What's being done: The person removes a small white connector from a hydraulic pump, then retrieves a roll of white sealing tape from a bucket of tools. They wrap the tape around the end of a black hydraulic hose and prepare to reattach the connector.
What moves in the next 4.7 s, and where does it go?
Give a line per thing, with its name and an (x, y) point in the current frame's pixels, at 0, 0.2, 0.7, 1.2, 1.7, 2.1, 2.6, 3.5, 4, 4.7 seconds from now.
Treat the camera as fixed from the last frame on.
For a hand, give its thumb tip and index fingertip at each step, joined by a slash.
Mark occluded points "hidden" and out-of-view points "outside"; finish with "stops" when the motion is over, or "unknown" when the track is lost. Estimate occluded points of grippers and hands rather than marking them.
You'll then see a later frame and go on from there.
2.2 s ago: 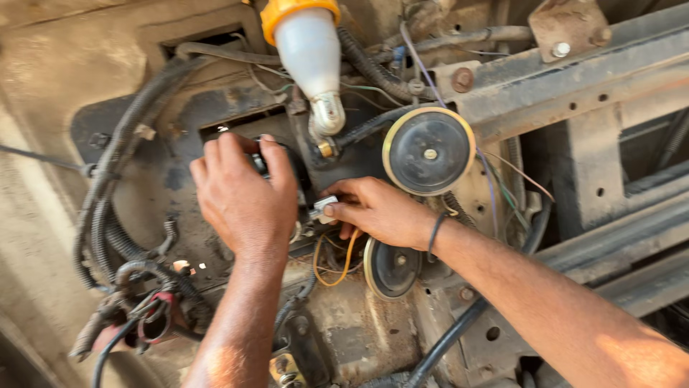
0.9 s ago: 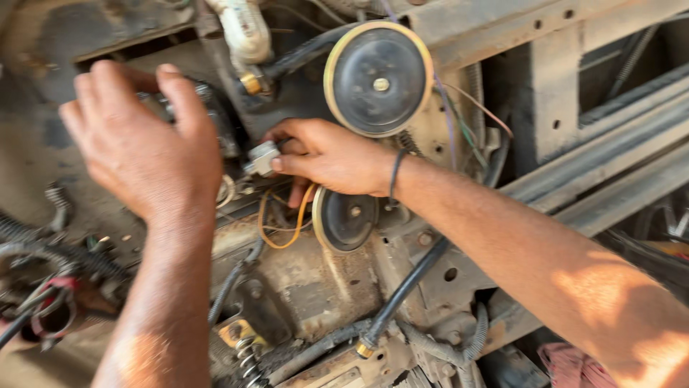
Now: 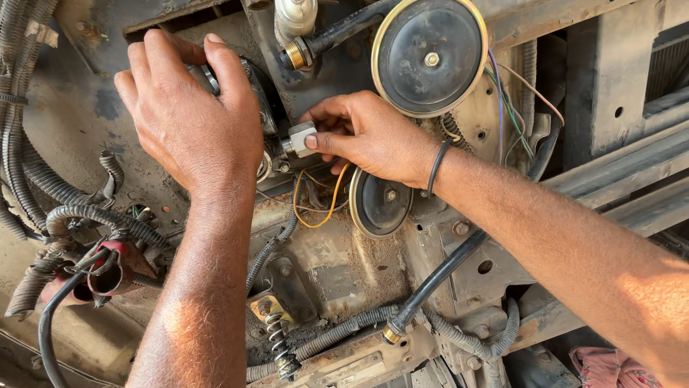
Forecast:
left hand: (208, 47)/(188, 60) (210, 44)/(193, 61) (206, 53)/(196, 72) (206, 53)/(195, 70) (208, 48)/(196, 71) (168, 43)/(192, 66) (171, 39)/(186, 69) (129, 47)/(181, 70) (142, 49)/(186, 75) (145, 51)/(181, 76)
right hand: (308, 142)/(302, 128) (305, 138)/(302, 132) (293, 124)/(301, 124) (302, 139)/(297, 128) (317, 146)/(300, 123) (311, 135)/(301, 131) (305, 121)/(309, 126) (311, 142)/(300, 127) (307, 130)/(313, 135) (303, 111)/(322, 134)

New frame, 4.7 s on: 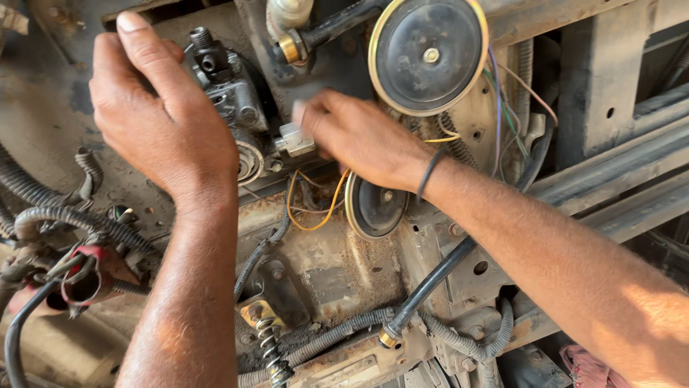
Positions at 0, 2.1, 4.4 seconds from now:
small silver-white hex connector: (296, 139) (312, 137) (312, 137)
black hydraulic hose with brass fitting: (441, 272) (487, 191) (476, 210)
left hand: (129, 41)/(169, 69) (129, 63)/(163, 85) (251, 173)/(236, 177)
right hand: (299, 110)/(316, 134) (394, 238)/(379, 230) (412, 284)/(414, 248)

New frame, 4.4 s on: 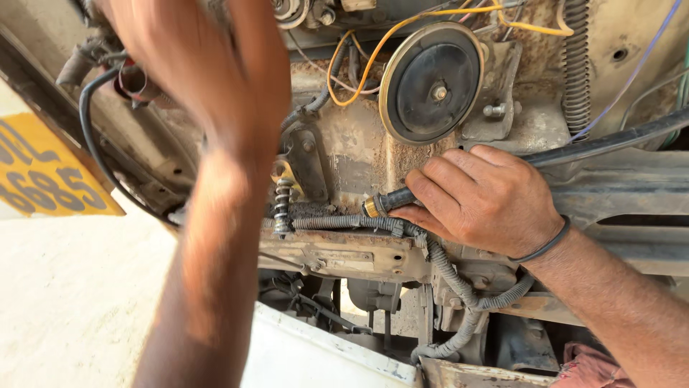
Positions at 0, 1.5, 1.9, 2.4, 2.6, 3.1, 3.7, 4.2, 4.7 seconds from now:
black hydraulic hose with brass fitting: (517, 164) (435, 175) (434, 175) (438, 180) (441, 181) (453, 183) (449, 183) (445, 185) (450, 188)
left hand: (228, 18)/(223, 21) (364, 227)/(363, 205) (355, 227)/(347, 201) (362, 226)/(353, 210) (365, 231)/(356, 219) (367, 225)/(359, 218) (368, 225)/(363, 216) (373, 233)/(363, 214) (374, 235)/(364, 216)
right hand: (401, 212)/(418, 178) (381, 204)/(401, 172) (380, 210)/(400, 175) (380, 209)/(399, 177) (383, 211)/(397, 180) (394, 210)/(400, 177) (396, 207)/(405, 176) (397, 211)/(406, 176) (403, 219)/(411, 182)

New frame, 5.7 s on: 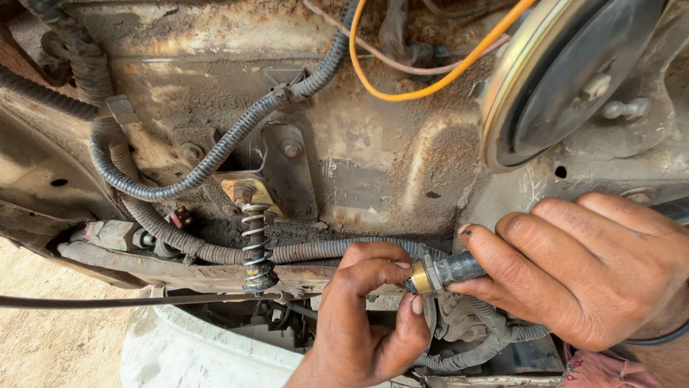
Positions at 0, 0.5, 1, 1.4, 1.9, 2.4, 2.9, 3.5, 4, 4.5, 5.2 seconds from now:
left hand: (418, 296)/(394, 268) (411, 299)/(394, 265) (399, 289)/(388, 270) (382, 290)/(383, 273) (379, 283)/(398, 286) (456, 307)/(426, 252) (450, 306)/(423, 266) (416, 272)/(417, 327) (453, 320)/(412, 269) (447, 319)/(406, 288) (418, 269)/(419, 329)
right hand: (463, 284)/(476, 226) (463, 282)/(476, 228) (466, 283)/(476, 232) (466, 285)/(476, 233) (468, 285)/(479, 238) (467, 289)/(446, 240) (468, 282)/(448, 238) (472, 287)/(453, 245) stops

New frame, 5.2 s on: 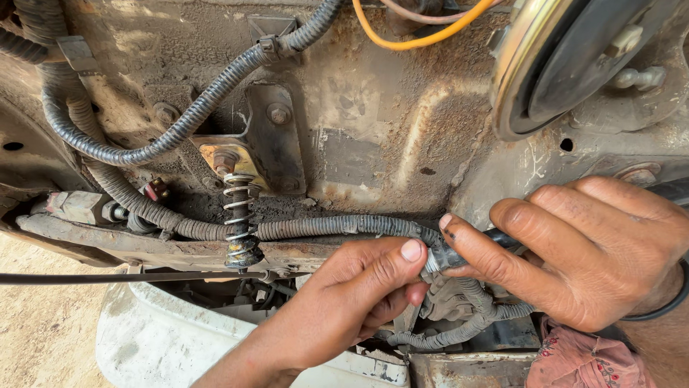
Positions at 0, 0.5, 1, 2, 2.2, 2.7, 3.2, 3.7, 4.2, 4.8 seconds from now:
black hydraulic hose with brass fitting: (527, 231) (526, 231) (529, 231) (526, 233) (525, 232) (557, 222) (427, 176) stops
left hand: (411, 245)/(409, 305) (447, 294)/(408, 242) (443, 287)/(410, 240) (411, 245)/(421, 291) (409, 242)/(426, 283) (346, 298)/(380, 339) (355, 321)/(395, 372) (357, 327)/(408, 360) (375, 358)/(389, 384) (398, 371)/(404, 385)
right hand: (461, 270)/(445, 222) (467, 268)/(446, 220) (465, 268)/(444, 218) (458, 264)/(442, 218) (465, 267)/(444, 218) (460, 259)/(473, 224) outside outside outside (531, 352)/(536, 341)

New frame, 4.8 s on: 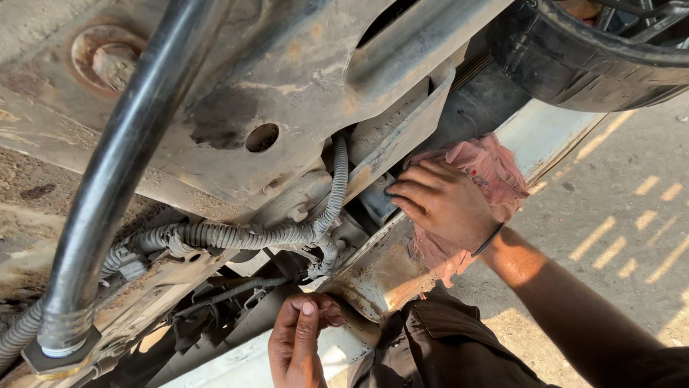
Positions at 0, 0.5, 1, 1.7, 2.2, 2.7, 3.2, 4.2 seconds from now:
left hand: (307, 305)/(322, 309) (440, 223)/(445, 228) (546, 150)/(542, 146) (615, 142)/(623, 128) (608, 134)/(609, 129) (678, 76)/(645, 85) (680, 62)/(661, 60) outside/(676, 37)
right hand: (395, 204)/(395, 192) (485, 226)/(482, 209) outside outside outside outside outside outside

